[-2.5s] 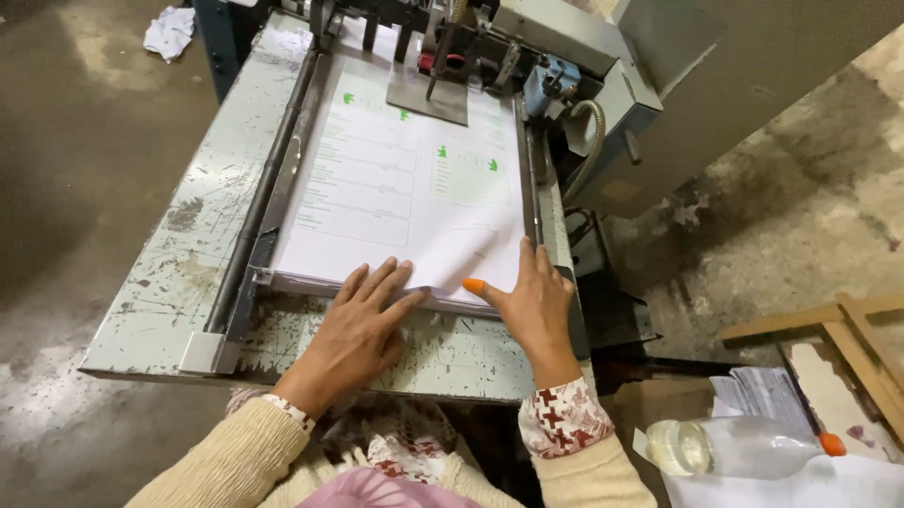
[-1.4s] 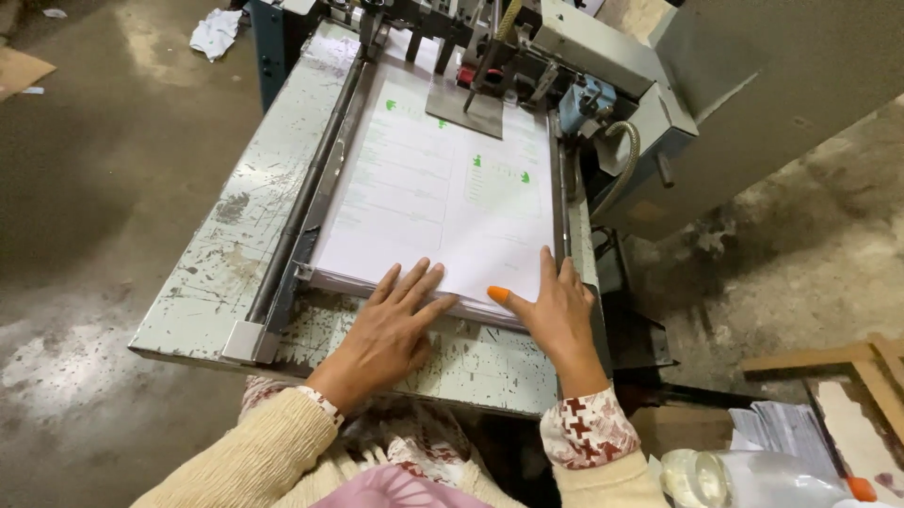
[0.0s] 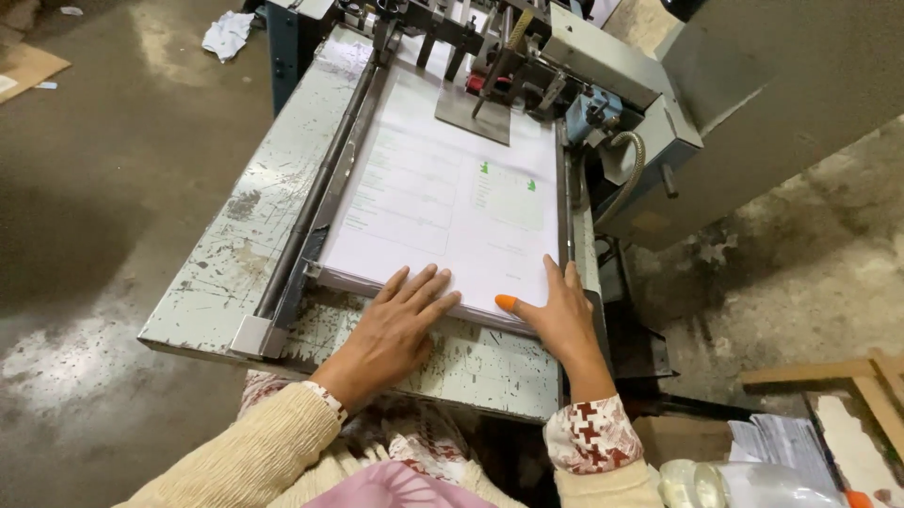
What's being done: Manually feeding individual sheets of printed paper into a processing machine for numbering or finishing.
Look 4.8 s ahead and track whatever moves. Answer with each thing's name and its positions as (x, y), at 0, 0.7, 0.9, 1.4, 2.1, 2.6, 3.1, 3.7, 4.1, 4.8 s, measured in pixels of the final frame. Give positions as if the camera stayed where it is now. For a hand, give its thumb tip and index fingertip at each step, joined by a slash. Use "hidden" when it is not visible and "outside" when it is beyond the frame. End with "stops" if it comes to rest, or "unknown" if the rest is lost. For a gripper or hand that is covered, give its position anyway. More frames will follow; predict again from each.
stack of green-printed paper sheets: (449, 198) (452, 196) (448, 210) (453, 210) (465, 208) (466, 210) (439, 212) (449, 200) (456, 193) (456, 192)
left hand: (424, 338)/(460, 298) (431, 341)/(465, 301) (425, 341)/(466, 300) (441, 353)/(464, 309) (444, 343)/(469, 297) (448, 343)/(473, 306) (425, 343)/(455, 301) (430, 339)/(463, 298) (432, 334)/(465, 293) (433, 330)/(471, 293)
right hand: (496, 299)/(549, 258) (492, 292)/(547, 260) (505, 306)/(548, 259) (494, 295)/(551, 262) (520, 304)/(560, 261) (513, 294)/(560, 260) (485, 293)/(536, 267) (488, 277)/(551, 252) (509, 300)/(559, 253) (501, 293)/(553, 251)

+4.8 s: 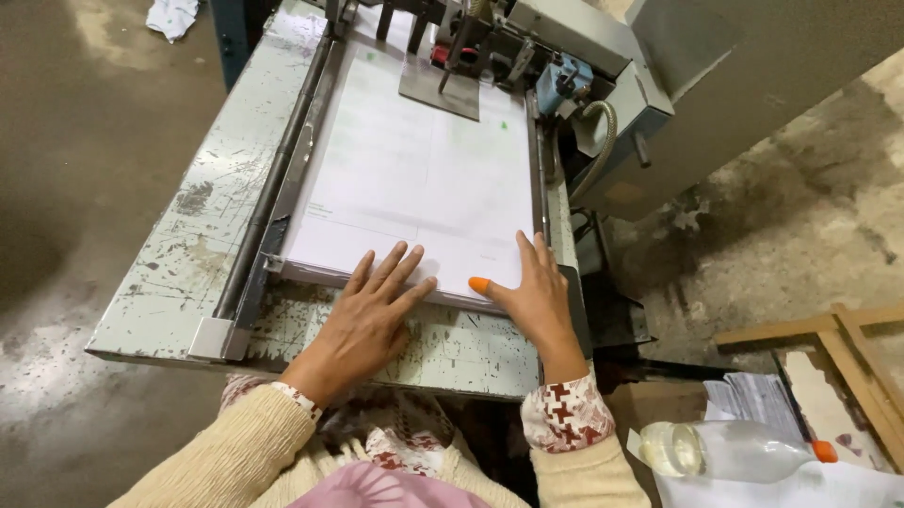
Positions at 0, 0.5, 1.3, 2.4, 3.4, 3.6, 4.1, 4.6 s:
right hand: (468, 280)/(521, 233) (458, 273)/(519, 234) (459, 264)/(517, 236) (470, 273)/(531, 240) (466, 272)/(517, 236) (465, 281)/(517, 237) (458, 272)/(514, 236) (465, 284)/(516, 235)

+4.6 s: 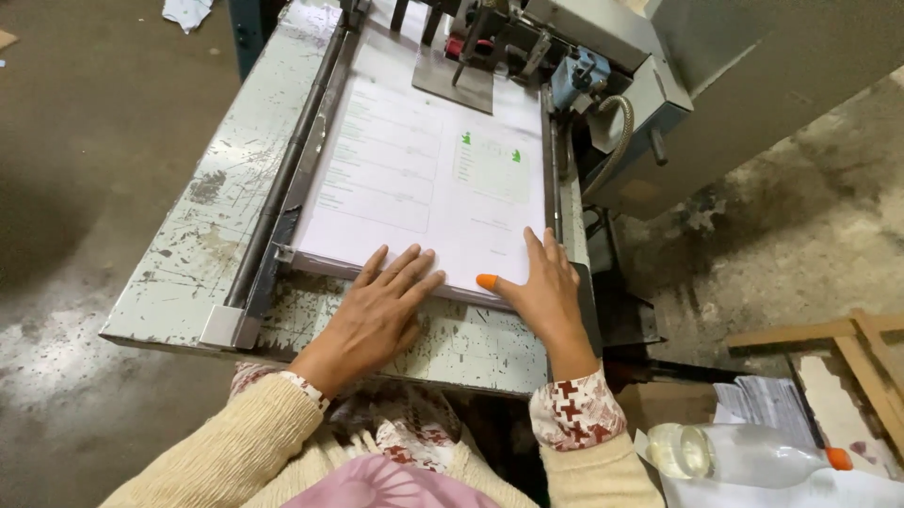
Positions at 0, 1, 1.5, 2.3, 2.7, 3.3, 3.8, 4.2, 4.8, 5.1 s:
right hand: (478, 278)/(530, 230) (467, 258)/(530, 233) (469, 258)/(529, 230) (477, 279)/(527, 228) (483, 279)/(528, 226) (471, 273)/(524, 228) (474, 277)/(526, 227) (468, 275)/(524, 229) (470, 267)/(522, 230) (476, 272)/(516, 235)

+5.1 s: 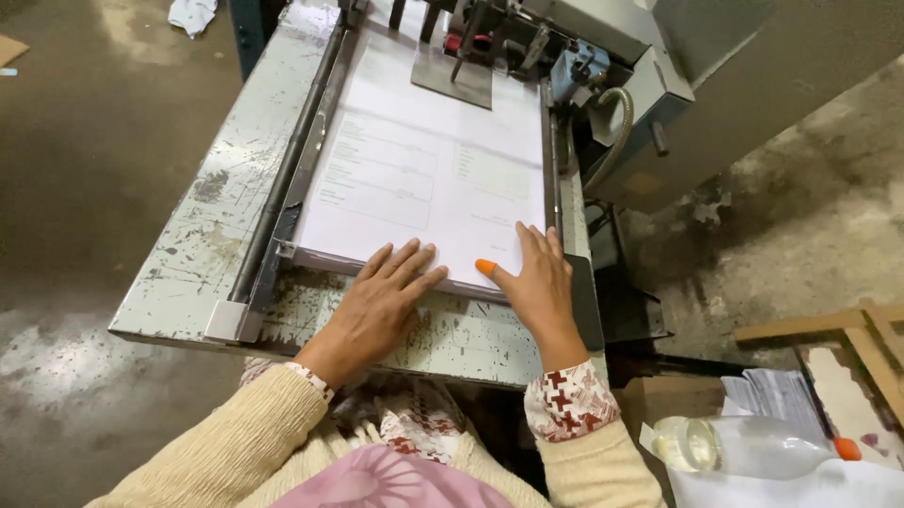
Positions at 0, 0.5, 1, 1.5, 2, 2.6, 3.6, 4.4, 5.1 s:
left hand: (412, 308)/(447, 272) (413, 291)/(438, 276) (392, 283)/(434, 257) (392, 278)/(433, 252) (405, 285)/(436, 249) (411, 297)/(438, 262) (398, 302)/(443, 270) (408, 294)/(450, 273) (406, 298)/(451, 275)
right hand: (479, 263)/(518, 226) (470, 281)/(479, 256) (459, 299)/(448, 249) (446, 298)/(438, 249) (434, 293)/(434, 253) (437, 290)/(435, 254) (487, 282)/(508, 232) (478, 259)/(540, 215) (476, 269)/(537, 223)

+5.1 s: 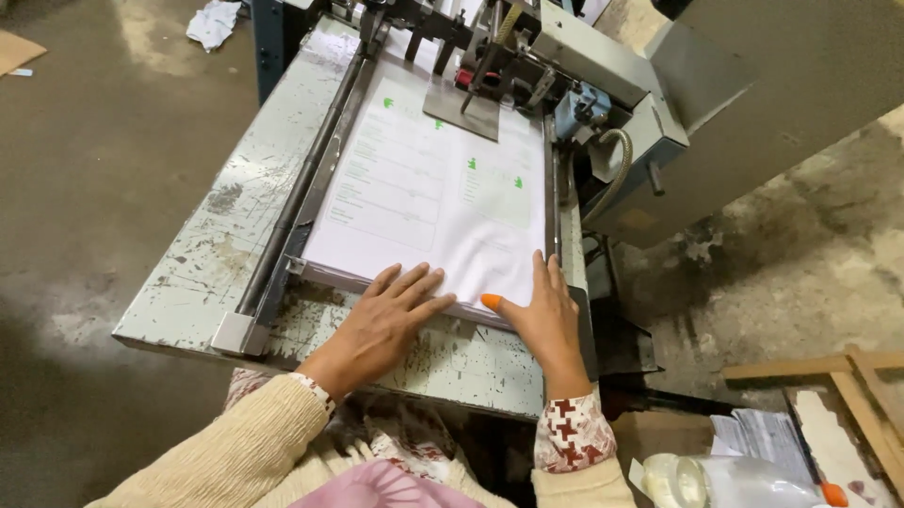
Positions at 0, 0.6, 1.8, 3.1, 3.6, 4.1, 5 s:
stack of green-printed paper sheets: (435, 195) (434, 198) (446, 201) (409, 290) (416, 311) (397, 293) (436, 308)
printed paper sheet with blank back: hidden hidden hidden (432, 194) (431, 212) (424, 211) (412, 248)
left hand: (408, 319)/(453, 299) (407, 322)/(448, 291) (423, 319)/(453, 294) (427, 323)/(449, 299) (420, 326)/(446, 297) (420, 339)/(439, 323) (420, 325)/(428, 310)
right hand: (479, 295)/(538, 253) (481, 289)/(537, 254) (517, 298)/(520, 286) (480, 293)/(533, 260) (460, 299)/(452, 273) (464, 288)/(449, 285) (449, 384)/(415, 369)

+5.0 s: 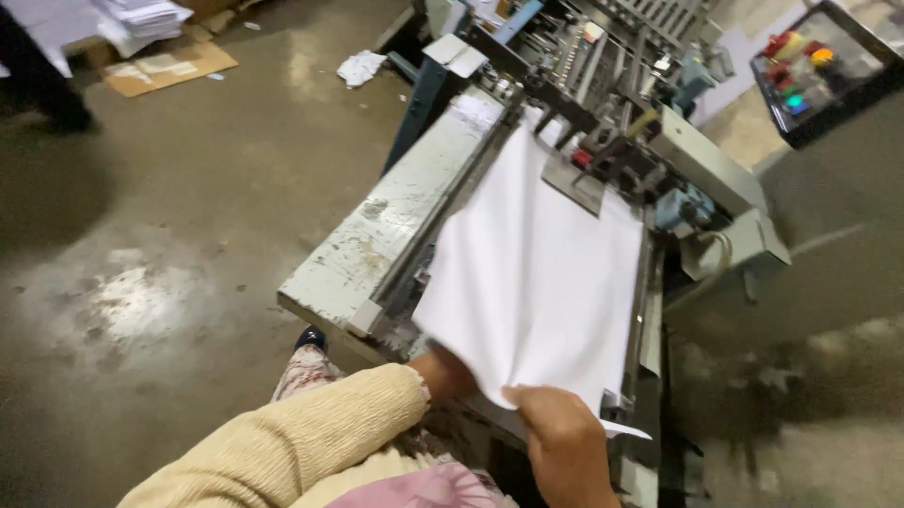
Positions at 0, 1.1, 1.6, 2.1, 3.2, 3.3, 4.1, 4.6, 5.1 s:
stack of green-printed paper sheets: (523, 346) (607, 264) (606, 272) (606, 279) (555, 247) (559, 246) (555, 254) stops
printed paper sheet with blank back: (537, 282) outside outside outside outside outside hidden hidden hidden
left hand: (504, 357)/(513, 346) (512, 357)/(546, 328) unknown
right hand: (535, 414)/(510, 390) outside outside outside (575, 344)/(639, 323) (572, 341)/(639, 324) (585, 345)/(627, 330) (578, 350)/(624, 330) (573, 342)/(622, 335)

